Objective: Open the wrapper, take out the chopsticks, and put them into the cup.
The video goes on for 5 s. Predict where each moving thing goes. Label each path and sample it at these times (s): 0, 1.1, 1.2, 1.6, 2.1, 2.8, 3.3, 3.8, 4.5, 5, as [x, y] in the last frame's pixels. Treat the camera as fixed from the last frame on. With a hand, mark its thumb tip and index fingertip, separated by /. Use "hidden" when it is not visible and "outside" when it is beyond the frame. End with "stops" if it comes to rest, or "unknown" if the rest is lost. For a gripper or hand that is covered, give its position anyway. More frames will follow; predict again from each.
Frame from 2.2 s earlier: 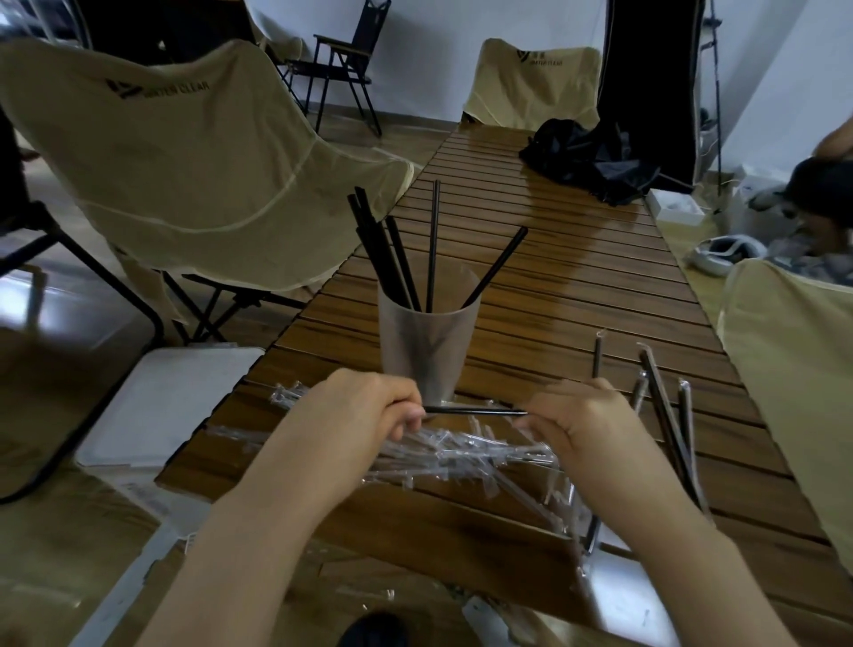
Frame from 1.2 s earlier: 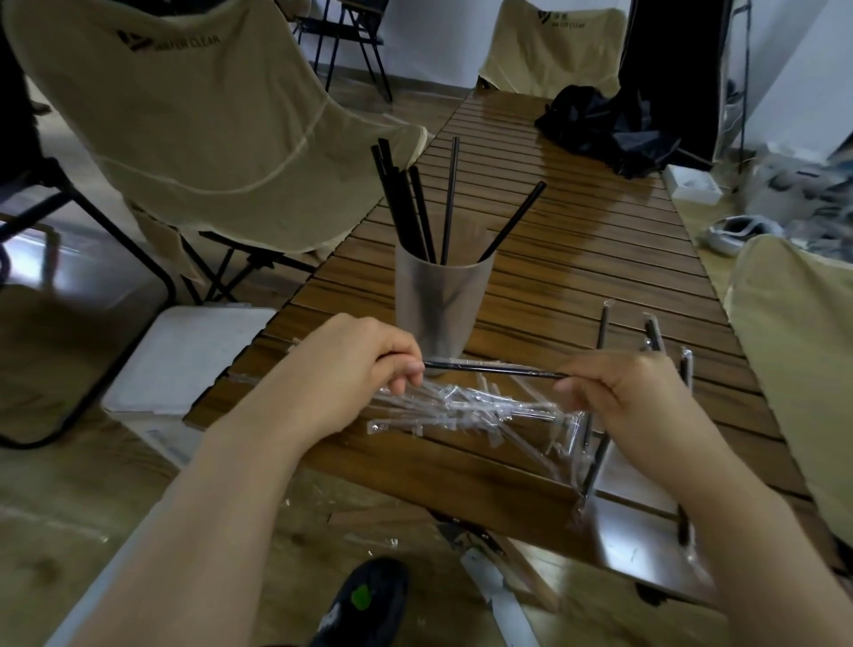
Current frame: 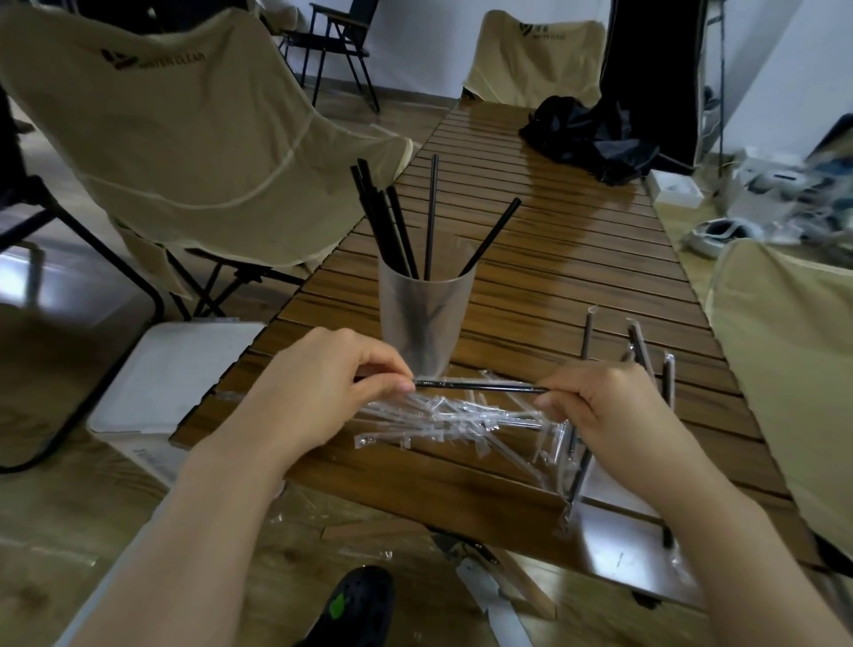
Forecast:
black straw (first): [473, 386] [468, 385] [469, 388] [471, 397] [470, 405] [476, 392] [488, 395] [475, 380] [459, 347] [431, 325]
clear plastic wrapper (first): [485, 386] [486, 384] [487, 388] [489, 397] [487, 403] [493, 392] [506, 394] [495, 380] [477, 350] [451, 332]
left hand: [416, 382]/[421, 384] [390, 375]/[398, 387] [391, 372]/[402, 385] [403, 390]/[411, 396] [412, 399]/[410, 417] [408, 391]/[412, 404] [426, 397]/[424, 416] [396, 378]/[396, 373] [360, 323]/[361, 321] [325, 276]/[329, 273]
right hand: [541, 392]/[545, 415] [549, 398]/[549, 415] [545, 401]/[550, 422] [544, 406]/[539, 418] [546, 428]/[540, 436] [550, 399]/[546, 413] [556, 398]/[543, 400] [565, 394]/[561, 409] [573, 383]/[573, 402] [551, 379]/[540, 393]

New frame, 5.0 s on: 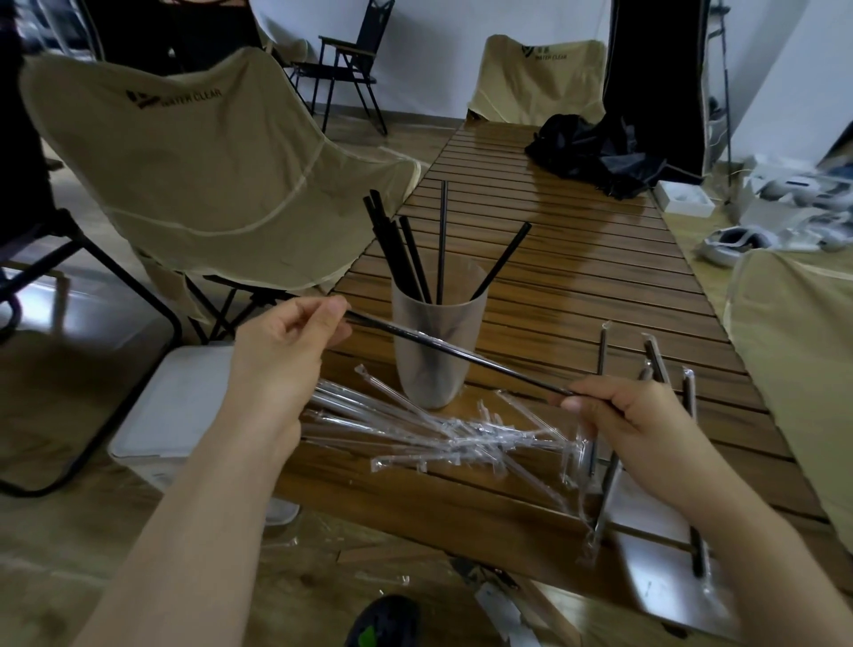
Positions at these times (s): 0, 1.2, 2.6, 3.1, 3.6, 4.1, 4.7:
black straw (first): [446, 347] [362, 367] [234, 221] [395, 275] [403, 277] [410, 280] [410, 280]
clear plastic wrapper (first): [467, 355] [410, 401] [460, 468] [507, 370] stops
black straw (second): [601, 360] [601, 360] [601, 360] [601, 360] [601, 360] [601, 360] [599, 391]
clear plastic wrapper (second): [601, 360] [601, 360] [601, 360] [601, 360] [601, 360] [601, 360] [599, 391]
left hand: [341, 301]/[345, 298] [314, 303]/[330, 297] [248, 210]/[269, 189] [426, 274]/[381, 201] [430, 278]/[423, 223] [595, 430]/[627, 393] [550, 430]/[541, 407]
right hand: [568, 400]/[558, 413] [542, 413]/[538, 369] [484, 447]/[471, 428] [502, 419]/[500, 393] [593, 427]/[587, 422] [578, 392]/[568, 388] [590, 431]/[603, 407]

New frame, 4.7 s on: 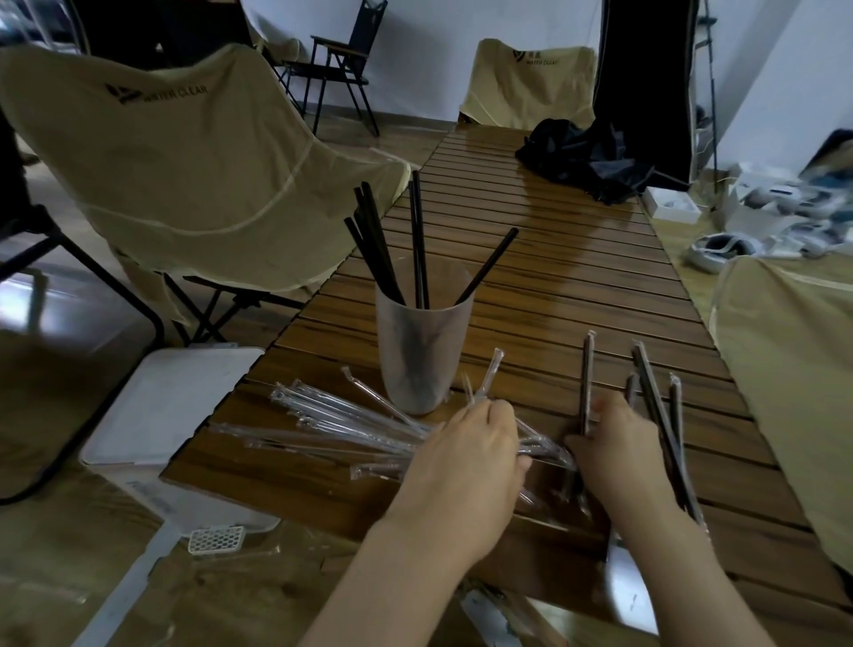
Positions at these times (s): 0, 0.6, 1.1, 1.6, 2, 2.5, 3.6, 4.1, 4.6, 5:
black straw (second): [585, 400] [612, 348] [657, 265] hidden [432, 334] [466, 330] [424, 338] [437, 337] [416, 331] [430, 342]
clear plastic wrapper (second): [585, 400] [612, 348] [657, 265] hidden [432, 334] [466, 330] [424, 338] [437, 337] [416, 331] [430, 342]
left hand: [535, 440]/[526, 416] [545, 418]/[525, 417] [564, 396]/[549, 353] [450, 313]/[502, 338] [300, 268]/[329, 290] [345, 290]/[376, 318] [333, 299]/[377, 330] [331, 297]/[370, 323] [361, 306]/[405, 335] [305, 287]/[348, 300]
right hand: [576, 439]/[590, 414] [598, 381]/[583, 391] [633, 337]/[594, 338] [527, 377]/[513, 389] [508, 411]/[500, 410] [511, 411]/[509, 415] [506, 407]/[508, 426] [519, 411]/[523, 437] [521, 418]/[517, 436] [510, 413]/[512, 438]

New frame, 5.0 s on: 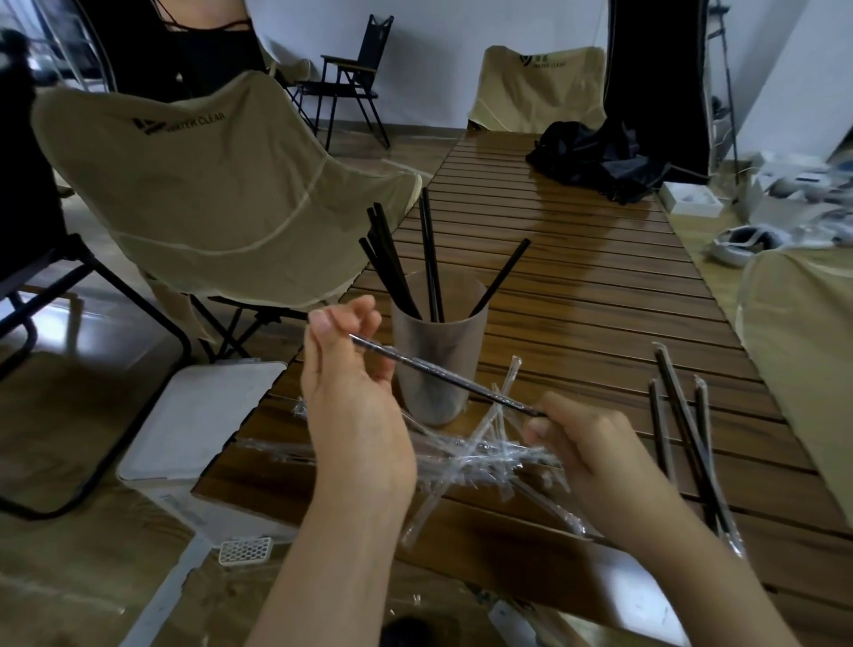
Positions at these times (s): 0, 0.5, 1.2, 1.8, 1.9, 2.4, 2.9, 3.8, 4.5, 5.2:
black straw (second): [440, 374] [432, 362] [381, 374] [389, 391] [395, 391] [423, 392] [482, 378] [444, 337] [432, 346] [457, 345]
clear plastic wrapper (second): [440, 374] [445, 368] [347, 378] [356, 391] [361, 391] [403, 393] [468, 378] [423, 329] [403, 334] [376, 306]
left hand: [322, 307]/[363, 318] [353, 307]/[400, 329] [491, 344]/[490, 367] [502, 387]/[501, 397] [496, 384]/[500, 394] [476, 389]/[485, 389] [421, 373]/[427, 378] [315, 288]/[346, 273] [256, 275]/[267, 270] [333, 302]/[331, 288]
right hand: [529, 422]/[531, 448] [518, 421]/[526, 450] [559, 371]/[538, 343] [541, 393]/[537, 402] [548, 388]/[543, 401] [569, 388]/[571, 402] [628, 382]/[624, 394] [581, 397]/[571, 406] [575, 404]/[568, 416] [584, 404]/[579, 413]

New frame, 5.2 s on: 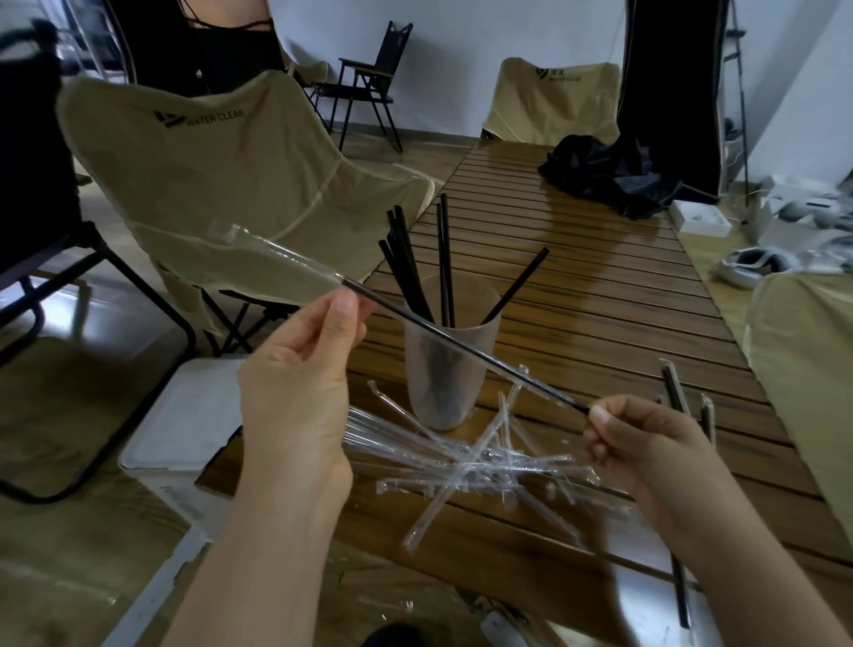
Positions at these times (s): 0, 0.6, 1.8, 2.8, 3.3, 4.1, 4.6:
black straw (second): [469, 351] [445, 347] [470, 350] [548, 356] [658, 335] [456, 311] [456, 311]
clear plastic wrapper (second): [393, 308] [372, 304] [333, 287] [269, 283] [270, 357] [386, 419] [373, 419]
black straw in clear wrapper: [680, 590] [680, 590] [680, 590] [680, 590] [680, 590] [680, 590] [613, 457]
left hand: [352, 303]/[350, 289] [425, 344]/[425, 336] [402, 327]/[402, 318] [334, 297]/[343, 294] [320, 351]/[325, 354] [443, 426]/[456, 424] [477, 430]/[485, 421]
right hand: [592, 417]/[587, 426] [569, 416]/[563, 428] [551, 381]/[534, 365] [612, 371]/[594, 360] [697, 331]/[684, 327] [569, 412]/[570, 382] [631, 459]/[645, 440]

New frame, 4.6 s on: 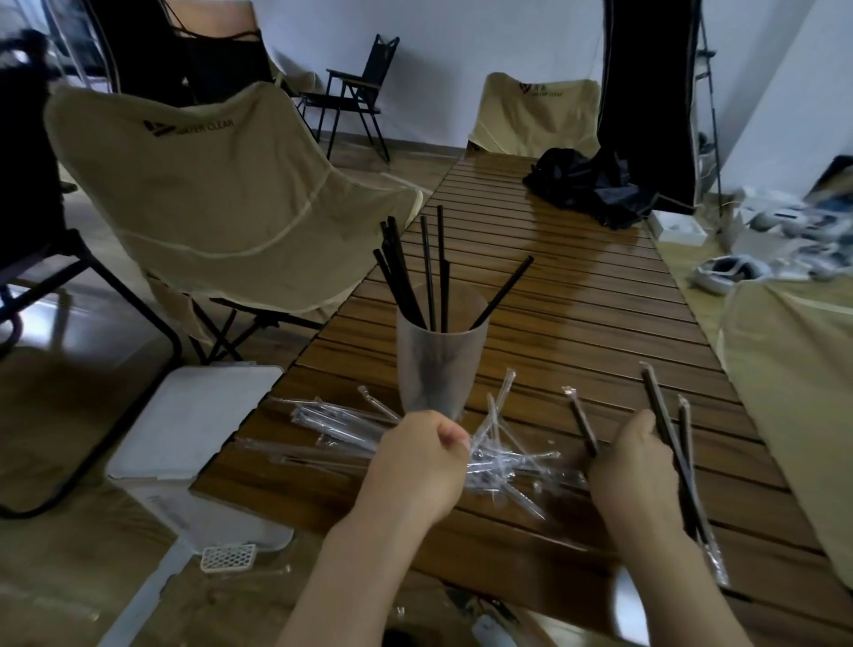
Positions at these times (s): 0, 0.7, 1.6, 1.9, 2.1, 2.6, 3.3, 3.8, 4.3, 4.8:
black straw in clear wrapper: [596, 454] [605, 499] [622, 493] [694, 433] [710, 428] [650, 433] [607, 418] [581, 432] [589, 448] [580, 416]
left hand: [467, 430]/[475, 422] [523, 437]/[532, 429] [579, 487]/[585, 471] [632, 401]/[620, 383] [576, 340]/[607, 346] [388, 314]/[429, 333] [427, 339]/[463, 344] [405, 326]/[441, 348] [452, 341]/[494, 367] [413, 314]/[444, 324]
right hand: [613, 457]/[625, 438] [626, 448]/[629, 444] [612, 495]/[621, 480] [642, 437]/[649, 428] [597, 436]/[592, 438] [600, 451]/[619, 499] [606, 454]/[621, 479] [584, 471]/[580, 477] [569, 470]/[593, 509] [584, 451]/[608, 496]

